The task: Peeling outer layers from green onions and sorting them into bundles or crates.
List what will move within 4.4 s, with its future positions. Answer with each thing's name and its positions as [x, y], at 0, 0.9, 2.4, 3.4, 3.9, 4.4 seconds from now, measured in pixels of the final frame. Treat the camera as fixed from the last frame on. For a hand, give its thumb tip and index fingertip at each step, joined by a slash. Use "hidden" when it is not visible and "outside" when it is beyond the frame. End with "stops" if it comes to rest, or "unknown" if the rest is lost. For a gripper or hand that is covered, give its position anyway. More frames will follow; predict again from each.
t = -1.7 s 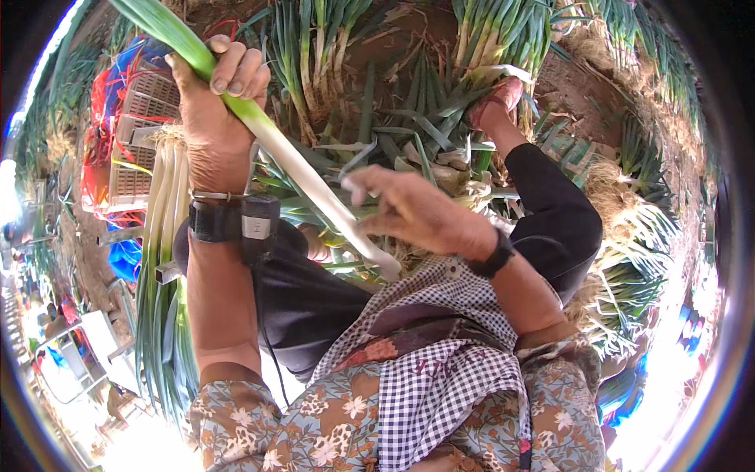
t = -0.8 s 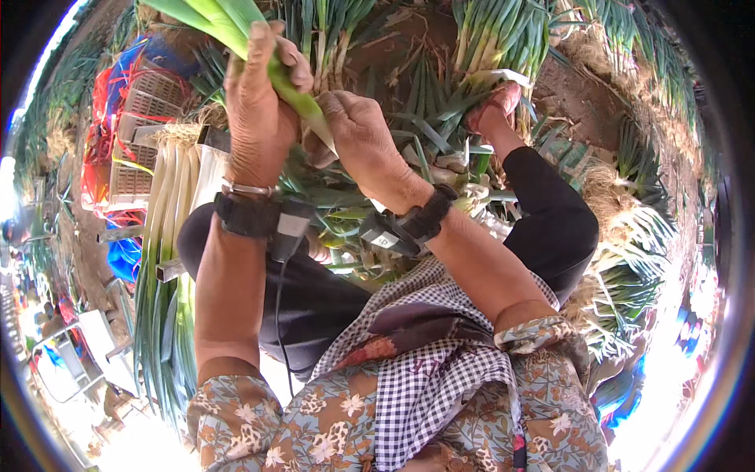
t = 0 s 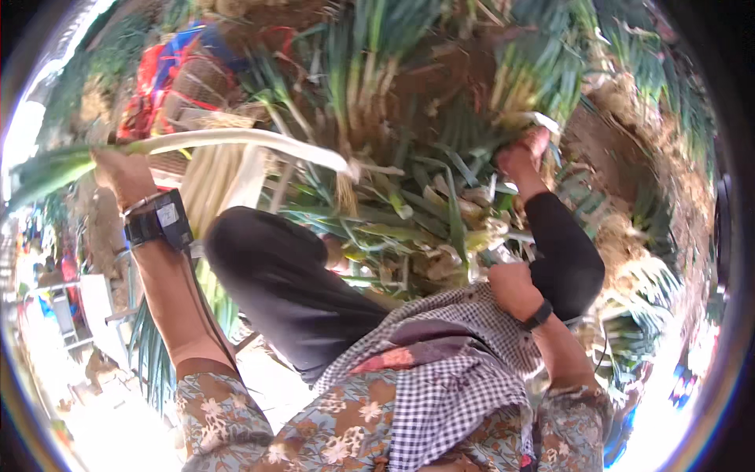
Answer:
green onion with long white stalk: [183, 140] [211, 232] hidden hidden hidden hidden
green onion with long white stalk: hidden hidden [364, 91] [436, 146] [382, 87] [410, 105]
left hand: [120, 138]/[117, 139] [196, 260]/[201, 258] [157, 218]/[162, 216] [416, 98]/[426, 104] [345, 32]/[376, 32] [392, 76]/[406, 64]
right hand: [498, 283]/[497, 281] [451, 263]/[446, 260] [383, 175]/[384, 182] [438, 185]/[425, 163] [453, 228]/[455, 221] [419, 176]/[428, 170]

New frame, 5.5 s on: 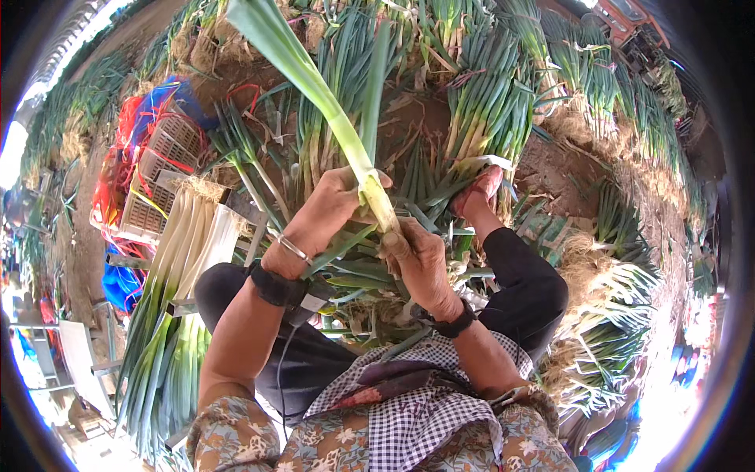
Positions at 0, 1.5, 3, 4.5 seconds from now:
green onion with long white stalk: [363, 171] [323, 177] [318, 179] [280, 178]
left hand: [377, 178]/[387, 180] [307, 125]/[325, 113] [293, 119]/[323, 126] [255, 106]/[297, 91]
right hand: [387, 236]/[384, 228] [341, 236]/[341, 203] [371, 280]/[366, 269] [352, 307]/[365, 295]

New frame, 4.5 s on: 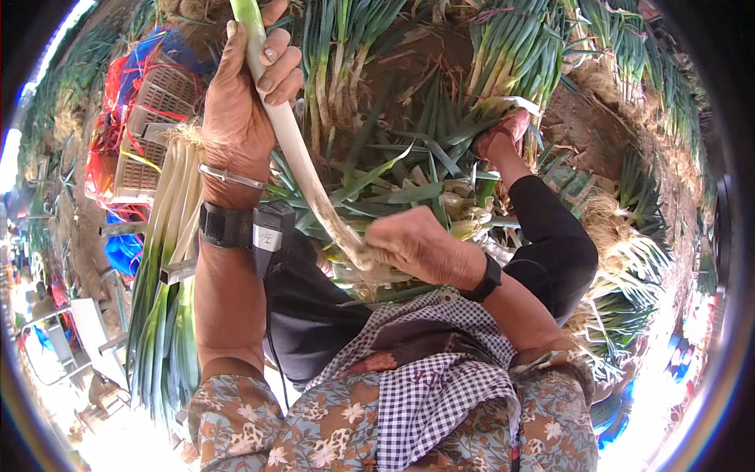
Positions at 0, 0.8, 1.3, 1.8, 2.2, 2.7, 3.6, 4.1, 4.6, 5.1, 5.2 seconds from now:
green onion with long white stalk: [278, 109] [304, 106] [304, 103] [296, 116] [311, 111] [299, 106] [252, 95] [255, 95] [267, 105] [270, 122] [264, 121]
left hand: [242, 24]/[299, 4] [254, 31]/[300, 4] [238, 40]/[273, 12] [238, 33]/[301, 2] [248, 33]/[299, 6] [218, 46]/[261, 22] [160, 52]/[208, 1] [180, 44]/[191, 36] [203, 39]/[201, 26] [202, 51]/[210, 46] [188, 57]/[198, 47]
right hand: [369, 261]/[384, 247] [358, 200]/[365, 194] [367, 193]/[363, 183] [406, 176]/[398, 180] [385, 203]/[385, 182] [391, 181]/[386, 179] [393, 177]/[387, 184] [367, 211]/[378, 185] [347, 223]/[361, 209] [357, 236]/[366, 228] [368, 224]/[378, 214]

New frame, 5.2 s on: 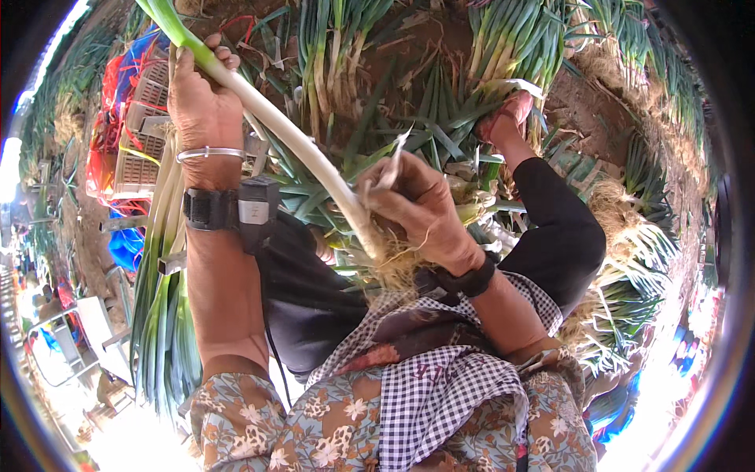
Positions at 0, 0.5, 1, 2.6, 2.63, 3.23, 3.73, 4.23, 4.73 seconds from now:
green onion with long white stalk: [260, 106] [242, 106] [248, 101] [244, 116] [243, 113] [258, 112] [286, 123] [257, 119] [252, 128]
left hand: [181, 47]/[191, 38] [166, 49]/[180, 42] [182, 43]/[196, 35] [173, 56]/[186, 56] [176, 54]/[190, 52] [191, 40]/[212, 31] [259, 27]/[268, 38] [178, 50]/[187, 52] [184, 63]/[195, 65]
right hand: [366, 204]/[376, 194] [369, 205]/[379, 180] [350, 211]/[364, 199] [363, 182]/[369, 169] [364, 183]/[371, 172] [367, 202]/[372, 194] [453, 113]/[438, 119] [402, 195]/[406, 172] [387, 214]/[397, 201]

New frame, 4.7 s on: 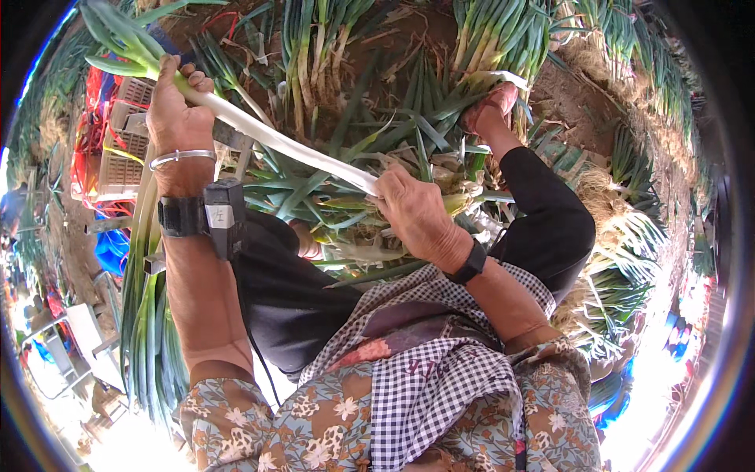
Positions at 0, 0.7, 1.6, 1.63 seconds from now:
green onion with long white stalk: [236, 119] [231, 112] [215, 121] [219, 118]
left hand: [168, 57]/[179, 58] [162, 50]/[174, 50] [151, 68]/[154, 77] [153, 66]/[155, 75]
right hand: [374, 204]/[384, 190] [374, 206]/[381, 174] [418, 219]/[408, 209] [435, 219]/[425, 210]

